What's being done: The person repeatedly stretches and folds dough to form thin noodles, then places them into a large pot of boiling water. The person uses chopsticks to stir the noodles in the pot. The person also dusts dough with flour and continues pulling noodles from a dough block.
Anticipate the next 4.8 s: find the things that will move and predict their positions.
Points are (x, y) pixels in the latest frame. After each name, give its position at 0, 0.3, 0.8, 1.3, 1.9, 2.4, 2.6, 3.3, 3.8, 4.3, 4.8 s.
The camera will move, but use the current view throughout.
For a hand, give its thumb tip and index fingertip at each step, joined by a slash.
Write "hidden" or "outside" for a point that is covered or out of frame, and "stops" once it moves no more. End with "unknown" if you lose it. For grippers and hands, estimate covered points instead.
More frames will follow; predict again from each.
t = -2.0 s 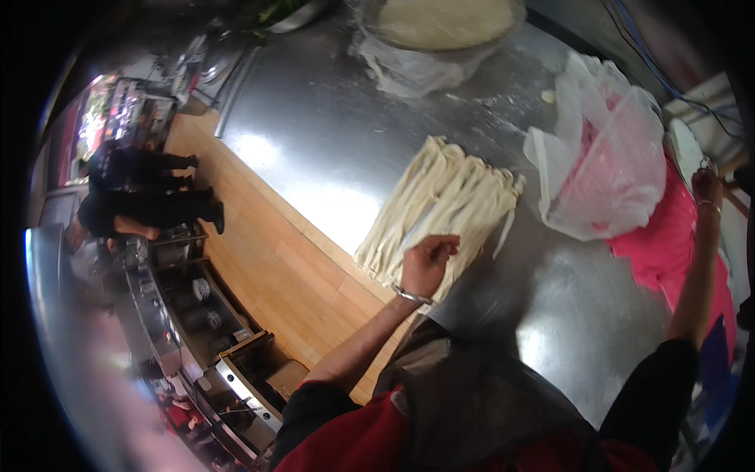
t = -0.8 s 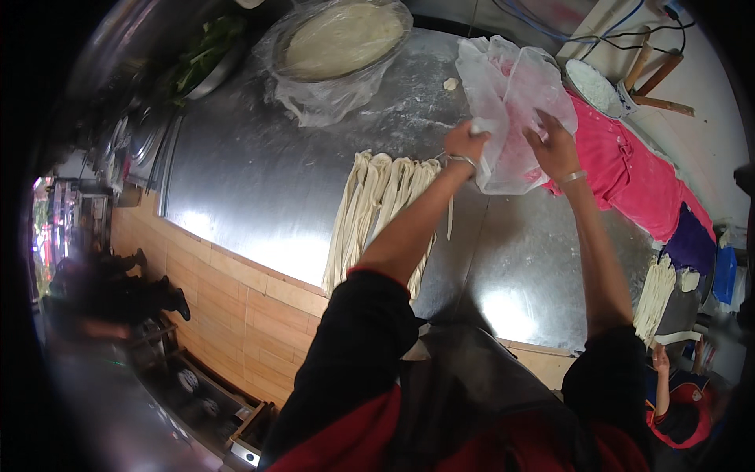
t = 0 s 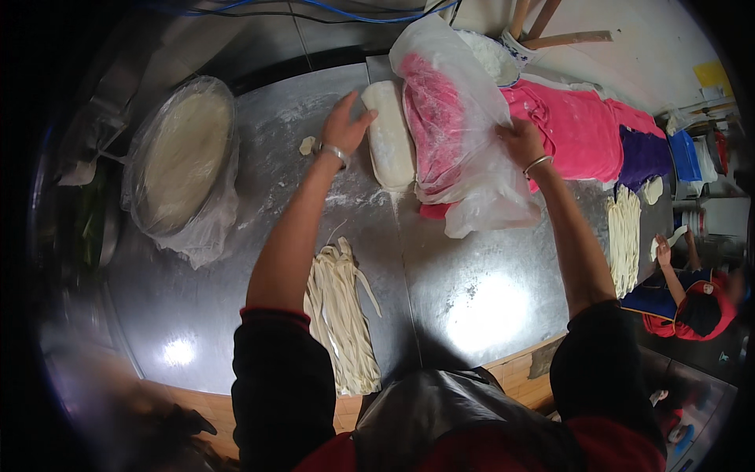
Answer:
translucent white plastic sheet: (466, 130) (457, 136) (463, 159) (444, 132) (381, 157) (375, 172) (375, 172) (413, 133) (402, 146) stops
pink cloth: (543, 132) (540, 131) (542, 137) (545, 153) (545, 153) (545, 153) (545, 153) (557, 141) (559, 152) (564, 181) (564, 181)
stack of flat dough slabs: (388, 136) (386, 140) (386, 142) (373, 214) (443, 360) (463, 254) (463, 254) (463, 254) (463, 254) (462, 248) (455, 234)
left hand: (371, 117)/(353, 96) (383, 105)/(378, 88) (387, 103)/(384, 78) (378, 236)/(354, 189) (452, 387)/(440, 357) (432, 269)/(411, 252) (397, 281)/(371, 262) (376, 124)/(339, 118) (349, 153)/(332, 134) (433, 246)/(411, 232) (427, 233)/(401, 219)
right hand: (494, 128)/(496, 129) (480, 131)/(491, 131) (477, 126)/(490, 123) (453, 126)/(461, 113) (377, 224)/(362, 199) (499, 248)/(498, 225) (484, 213)/(496, 180) (501, 156)/(496, 125) (474, 164)/(465, 130) (488, 256)/(502, 230) (493, 231)/(496, 208)

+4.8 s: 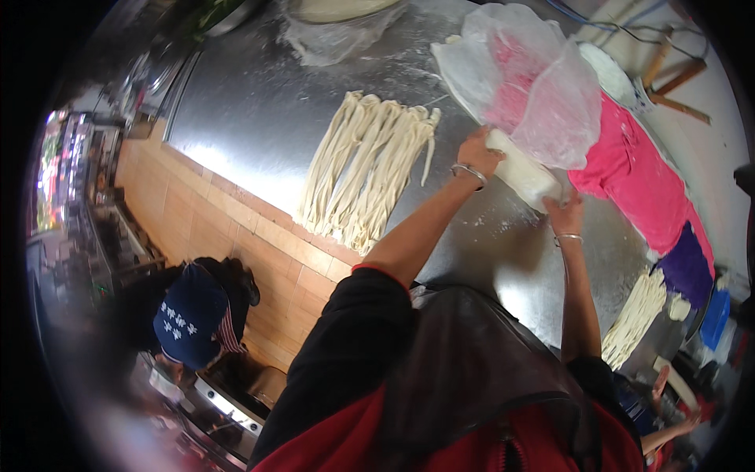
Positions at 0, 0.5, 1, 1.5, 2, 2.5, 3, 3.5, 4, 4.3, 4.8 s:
dough strip for noodles: hidden hidden hidden (491, 235) (465, 217) (317, 188) (290, 176) (370, 173) (412, 240) (427, 267) (411, 250)
left hand: (502, 154)/(489, 133) (488, 145)/(487, 135) (548, 229)/(562, 226) (458, 186)/(482, 180) (388, 215)/(419, 179) (246, 217)/(254, 194) (197, 205)/(202, 183) (189, 231)/(193, 222) (201, 223)/(199, 216) (227, 224)/(230, 221) (165, 157)/(173, 151)
right hand: (550, 198)/(562, 183) (556, 126)/(554, 92) (556, 219)/(562, 189) (495, 247)/(490, 238) (558, 234)/(522, 195) (394, 157)/(381, 143) (420, 140)/(402, 127) (609, 181)/(606, 173) (640, 264)/(635, 261) (620, 285)/(617, 284) (659, 322)/(653, 319)

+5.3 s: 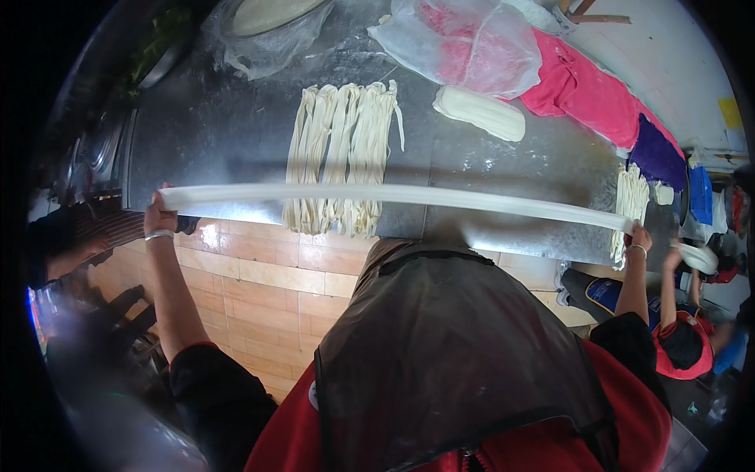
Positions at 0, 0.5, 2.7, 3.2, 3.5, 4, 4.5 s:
dough strip for noodles: (401, 195) (389, 188) (358, 108) (421, 186) (458, 237) (440, 218) (444, 112)
left hand: (155, 192)/(164, 185) (174, 129)/(200, 113) unknown
right hand: (636, 220)/(634, 223) (505, 194)/(510, 166) (454, 209)/(441, 213) (553, 134)/(542, 132) (563, 163)/(564, 169) (571, 157)/(571, 162) (616, 86)/(612, 87)

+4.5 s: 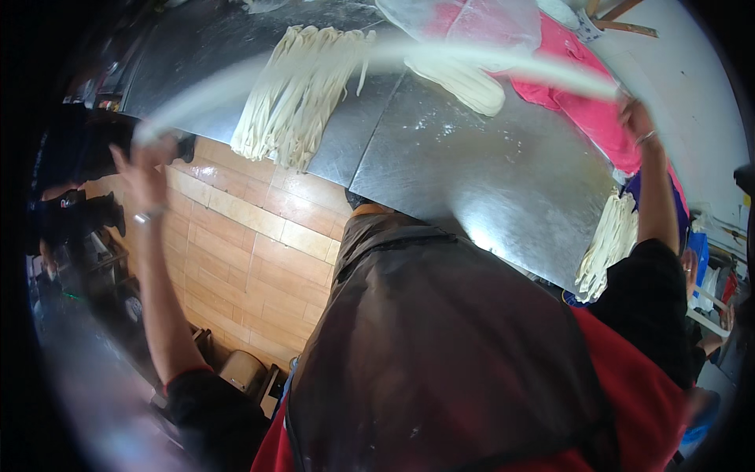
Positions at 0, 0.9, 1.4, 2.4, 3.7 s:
dough strip for noodles: (389, 50) outside (304, 138) (326, 137) (296, 59)
left hand: (156, 152)/(147, 135) (123, 172)/(118, 165) (144, 153)/(133, 143) (173, 153)/(179, 149) (128, 101)/(138, 82)
right hand: (627, 98)/(623, 98) (630, 87)/(624, 86) (578, 200)/(578, 199) (544, 203)/(549, 212) (574, 171)/(569, 178)

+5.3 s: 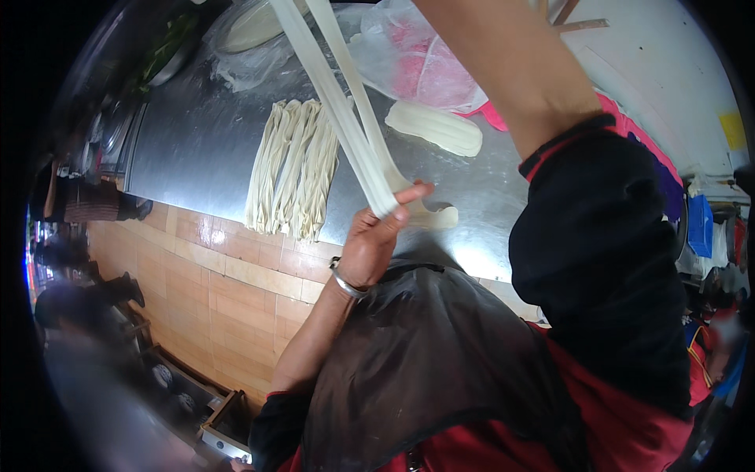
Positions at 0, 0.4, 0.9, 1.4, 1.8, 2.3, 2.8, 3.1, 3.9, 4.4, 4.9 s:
dough strip for noodles: (354, 130) (349, 181) (358, 178) (358, 165) (354, 170) (372, 128) (357, 174) (345, 165) (375, 185) (376, 181) (423, 194)
left hand: (401, 208)/(418, 189) (344, 189)/(330, 160) (324, 183)/(300, 159) (372, 197)/(361, 156) (344, 165)/(356, 160) (176, 170)/(178, 145) (303, 154)/(304, 119) (334, 166)/(336, 123) (367, 188)/(373, 159) (331, 179)/(349, 170) (229, 203)/(236, 195)
right hand: outside (362, 178)/(361, 191) (430, 144)/(420, 143) (364, 167)/(361, 168) (358, 167)/(360, 167) (568, 152)/(562, 140) (429, 162)/(409, 157) (344, 168)/(344, 164) (390, 177)/(384, 174) (406, 165)/(397, 165) (565, 181)/(565, 179)

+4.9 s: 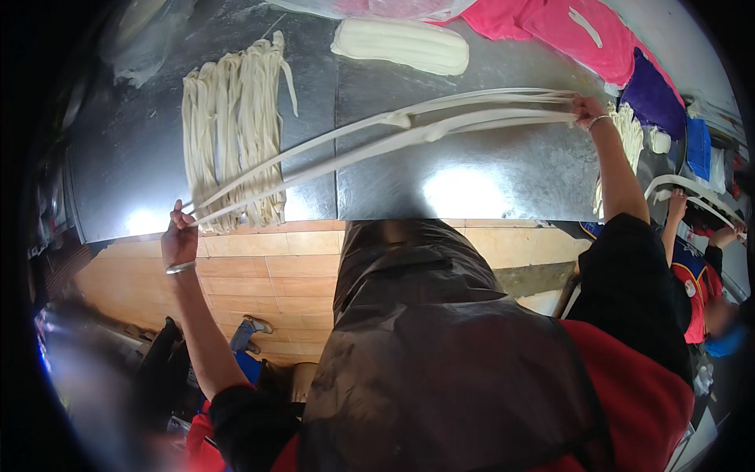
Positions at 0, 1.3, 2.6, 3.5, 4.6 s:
dough strip for noodles: (401, 130) (420, 131) (481, 153) (472, 157) (446, 161)
left hand: (176, 211)/(181, 197) (174, 206)/(168, 187) (425, 130)/(427, 119) (416, 146)/(412, 138) (386, 131)/(392, 120)
right hand: (567, 94)/(567, 92) (586, 128)/(580, 122) (533, 199)/(521, 193) (519, 189)/(509, 183) (443, 190)/(437, 192)

